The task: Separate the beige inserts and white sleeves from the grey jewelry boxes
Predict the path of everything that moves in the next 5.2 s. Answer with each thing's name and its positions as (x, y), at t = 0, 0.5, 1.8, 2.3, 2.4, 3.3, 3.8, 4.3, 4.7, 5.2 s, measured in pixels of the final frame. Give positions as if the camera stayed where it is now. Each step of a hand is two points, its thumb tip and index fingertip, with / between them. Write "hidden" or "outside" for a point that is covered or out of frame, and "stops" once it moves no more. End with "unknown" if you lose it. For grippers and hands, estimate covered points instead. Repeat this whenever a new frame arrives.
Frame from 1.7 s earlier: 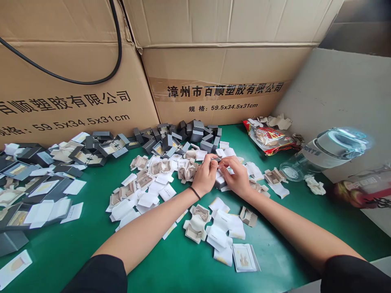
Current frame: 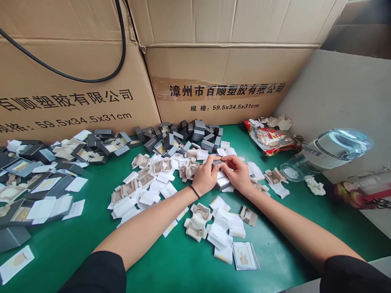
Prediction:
grey jewelry box: (218, 163) (219, 165) (213, 160) (214, 161) (214, 161) (214, 161) (210, 160) (219, 163) (219, 165) (223, 157)
left hand: (219, 165)/(220, 160) (220, 168)/(221, 161) (216, 161)/(216, 155) (217, 162)/(217, 155) (217, 162)/(218, 155) (216, 161)/(217, 156) (212, 160)/(213, 155) (222, 171)/(225, 161) (224, 171)/(225, 158) (219, 162)/(220, 153)
right hand: (221, 164)/(222, 162) (222, 166)/(224, 166) (217, 170)/(214, 169) (215, 170)/(213, 166) (215, 170)/(213, 165) (215, 171)/(210, 167) (214, 174)/(206, 168) (221, 162)/(218, 159) (221, 163)/(217, 162) (223, 161)/(222, 159)

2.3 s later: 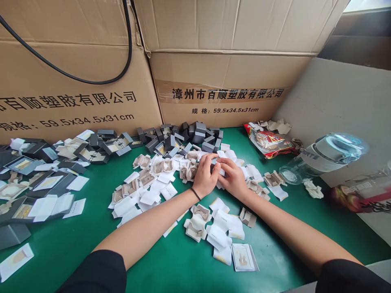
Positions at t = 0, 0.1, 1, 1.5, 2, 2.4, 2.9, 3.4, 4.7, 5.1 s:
grey jewelry box: (214, 163) (214, 163) (214, 163) (211, 161) (219, 165) (220, 166) (223, 159) stops
left hand: (217, 164)/(218, 157) (218, 163)/(218, 157) (217, 163)/(217, 157) (213, 161)/(214, 157) (222, 173)/(226, 163) (224, 172)/(225, 160) (219, 164)/(220, 155) (218, 165)/(218, 156) (217, 164)/(217, 163) (216, 165)/(216, 164)
right hand: (216, 172)/(214, 167) (215, 171)/(213, 167) (215, 173)/(210, 168) (214, 175)/(206, 170) (221, 164)/(218, 161) (222, 165)/(218, 164) (223, 163)/(222, 161) (223, 162)/(220, 158) (223, 162)/(220, 160) (220, 164)/(218, 162)

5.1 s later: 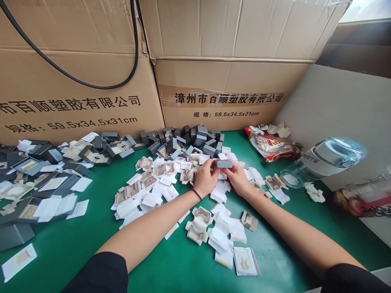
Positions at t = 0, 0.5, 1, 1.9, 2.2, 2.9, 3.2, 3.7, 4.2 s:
grey jewelry box: (224, 164) (225, 164) (223, 162) (230, 167) (227, 166) (222, 162) (194, 146) (192, 151) (190, 152)
left hand: (217, 167)/(218, 166) (218, 167)/(218, 169) (217, 166)/(216, 162) (225, 177)/(236, 172) (223, 174)/(233, 169) (220, 165)/(222, 156) (200, 146)/(200, 140) (194, 148)/(193, 139) (179, 146)/(174, 137)

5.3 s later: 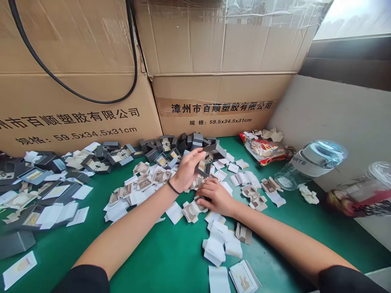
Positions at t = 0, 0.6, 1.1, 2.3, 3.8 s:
grey hinged jewelry box with gold label: (203, 165) (193, 175) (189, 173) (189, 172) (191, 116)
flat white sleeve: (174, 212) (174, 212) (174, 212) (174, 212) (169, 203)
folded white sleeve: (214, 251) (214, 251) (214, 251) (210, 234) hidden
left hand: (203, 153)/(204, 150) (191, 169)/(197, 169) (187, 167)/(195, 167) (186, 167)/(194, 166) (187, 117)/(198, 113)
right hand: (198, 200)/(197, 197) (204, 186)/(203, 186) (204, 188)/(201, 186) (212, 247)/(201, 225) (157, 214)/(154, 217)

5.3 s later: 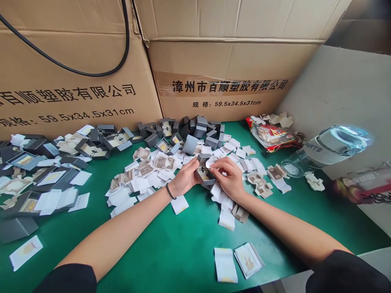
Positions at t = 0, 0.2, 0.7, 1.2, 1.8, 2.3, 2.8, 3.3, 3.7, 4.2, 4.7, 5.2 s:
grey hinged jewelry box with gold label: (206, 172) (206, 175) (206, 176) (206, 177) (206, 177) (205, 175) (197, 167) (191, 163) (193, 165) (186, 160) (183, 154) (178, 149)
left hand: (201, 162)/(205, 158) (202, 163)/(206, 160) (202, 165)/(206, 158) (202, 165)/(206, 159) (203, 165)/(206, 159) (201, 163)/(204, 158) (193, 156)/(209, 156) (186, 153)/(202, 153) (188, 155)/(203, 154) (181, 150)/(197, 148) (177, 146)/(192, 145) (170, 142)/(185, 140)
right hand: (212, 169)/(210, 168) (210, 173)/(207, 174) (209, 177)/(202, 177) (213, 178)/(203, 180) (209, 184)/(205, 182) (210, 182)/(203, 182) (267, 163)/(260, 159) (242, 143)/(236, 145) (235, 157)/(227, 154) (237, 151)/(227, 155) (218, 152)/(211, 159) (208, 159)/(199, 161)

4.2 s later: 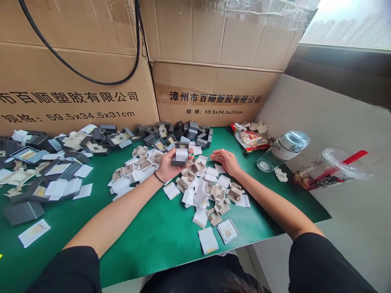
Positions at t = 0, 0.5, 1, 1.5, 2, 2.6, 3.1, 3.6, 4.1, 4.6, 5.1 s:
grey hinged jewelry box with gold label: (180, 155) (178, 150) (173, 146) (184, 151) (191, 157) (192, 159) (192, 160) (189, 156) (184, 153) stops
left hand: (176, 147)/(190, 146) (173, 144)/(186, 144) (167, 141)/(180, 139) (177, 143)/(189, 146) (187, 150)/(189, 151) (188, 153)/(189, 153) (188, 155)/(190, 151) (185, 150)/(188, 149) (179, 148)/(188, 148) stops
right hand: (221, 149)/(214, 153) (206, 150)/(201, 156) (198, 155)/(191, 157) (200, 155)/(192, 164) (200, 157)/(195, 160) (197, 162)/(191, 159) (196, 164)/(192, 159) (202, 158)/(195, 160) (199, 161)/(196, 162) (203, 164)/(199, 163) (233, 236)/(238, 226)

